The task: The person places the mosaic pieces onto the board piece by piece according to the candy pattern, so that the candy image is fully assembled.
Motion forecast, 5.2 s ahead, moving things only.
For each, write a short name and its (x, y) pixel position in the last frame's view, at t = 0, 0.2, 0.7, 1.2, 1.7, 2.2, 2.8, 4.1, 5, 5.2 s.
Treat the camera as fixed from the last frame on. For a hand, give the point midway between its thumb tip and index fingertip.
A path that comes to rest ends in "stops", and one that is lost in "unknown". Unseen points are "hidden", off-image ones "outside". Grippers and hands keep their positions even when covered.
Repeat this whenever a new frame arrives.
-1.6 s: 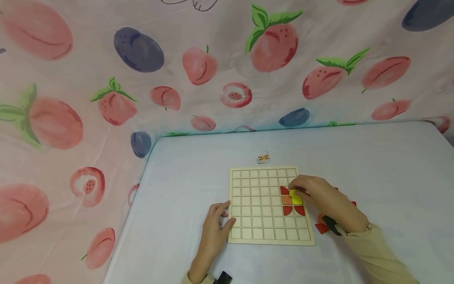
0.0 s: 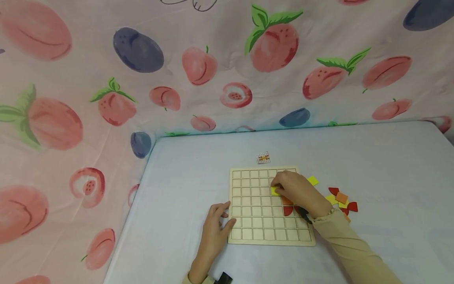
orange square tile: (342, 198) (342, 198) (342, 198) hidden hidden hidden hidden (327, 197) (297, 194) (291, 195)
right hand: (274, 189) (274, 190) (274, 186) (287, 182) (301, 185) (317, 194) (332, 199) (324, 200) (295, 196) (289, 196)

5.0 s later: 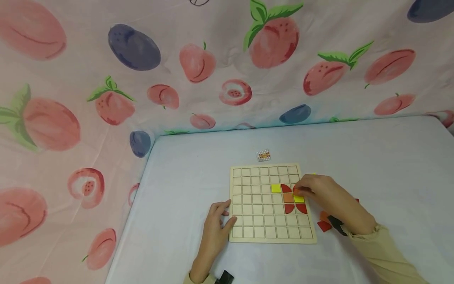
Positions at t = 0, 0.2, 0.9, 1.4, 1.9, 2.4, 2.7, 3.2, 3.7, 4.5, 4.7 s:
orange square tile: (298, 192) (291, 193) (278, 198) stops
right hand: (296, 194) (290, 194) (277, 197) (275, 200) (276, 198) (277, 198) (283, 196) (300, 193) (316, 197) (330, 201) (329, 200)

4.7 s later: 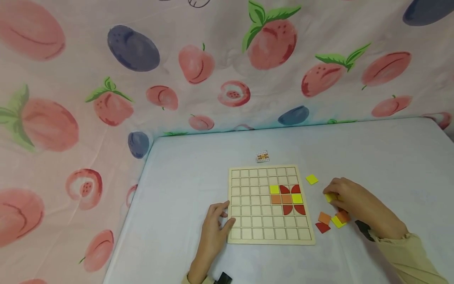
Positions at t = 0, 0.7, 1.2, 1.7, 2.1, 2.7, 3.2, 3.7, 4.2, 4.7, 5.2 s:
yellow square tile: (330, 198) (325, 199) (311, 198) (297, 197) (287, 201) (276, 208) stops
right hand: (327, 201) (323, 204) (310, 199) (298, 201) (287, 202) (276, 208) (276, 209) (274, 209) (280, 205) (295, 196) (305, 189)

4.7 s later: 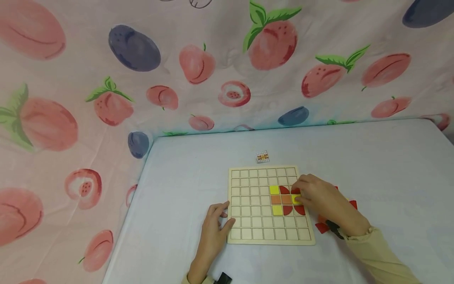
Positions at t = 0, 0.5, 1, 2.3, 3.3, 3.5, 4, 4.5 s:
yellow square tile: (311, 180) (311, 181) (311, 181) (310, 181) (282, 181) (275, 184) (270, 186) (265, 190)
right hand: (295, 197) (305, 189) (310, 186) (309, 183) (281, 181) (277, 184) (270, 185) (266, 188)

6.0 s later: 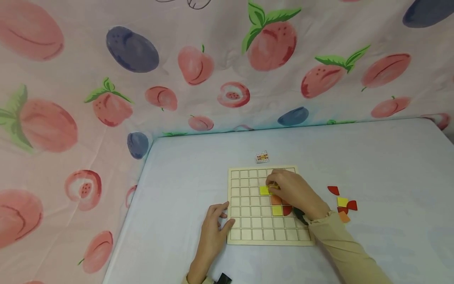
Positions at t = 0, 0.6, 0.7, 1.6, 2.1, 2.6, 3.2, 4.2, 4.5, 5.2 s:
orange square tile: (323, 219) (323, 219) (323, 219) (323, 219) (323, 219) (323, 219) (323, 219) (305, 206) (294, 201) (275, 200)
right hand: (269, 188) (285, 192) (287, 192) (313, 196) (318, 204) (319, 214) (321, 220) (303, 208) (295, 203) (275, 202)

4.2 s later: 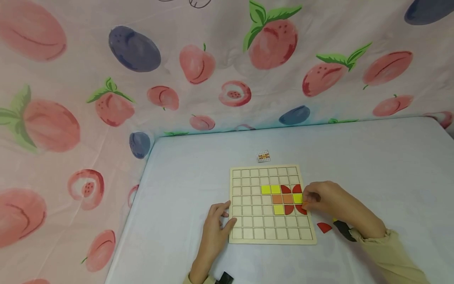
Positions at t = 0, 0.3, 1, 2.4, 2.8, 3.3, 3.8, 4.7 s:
orange square tile: (306, 205) (296, 200) (276, 199) (267, 200) stops
right hand: (305, 207) (296, 202) (276, 201) (265, 199) (266, 198) (280, 200) (301, 200) (328, 216)

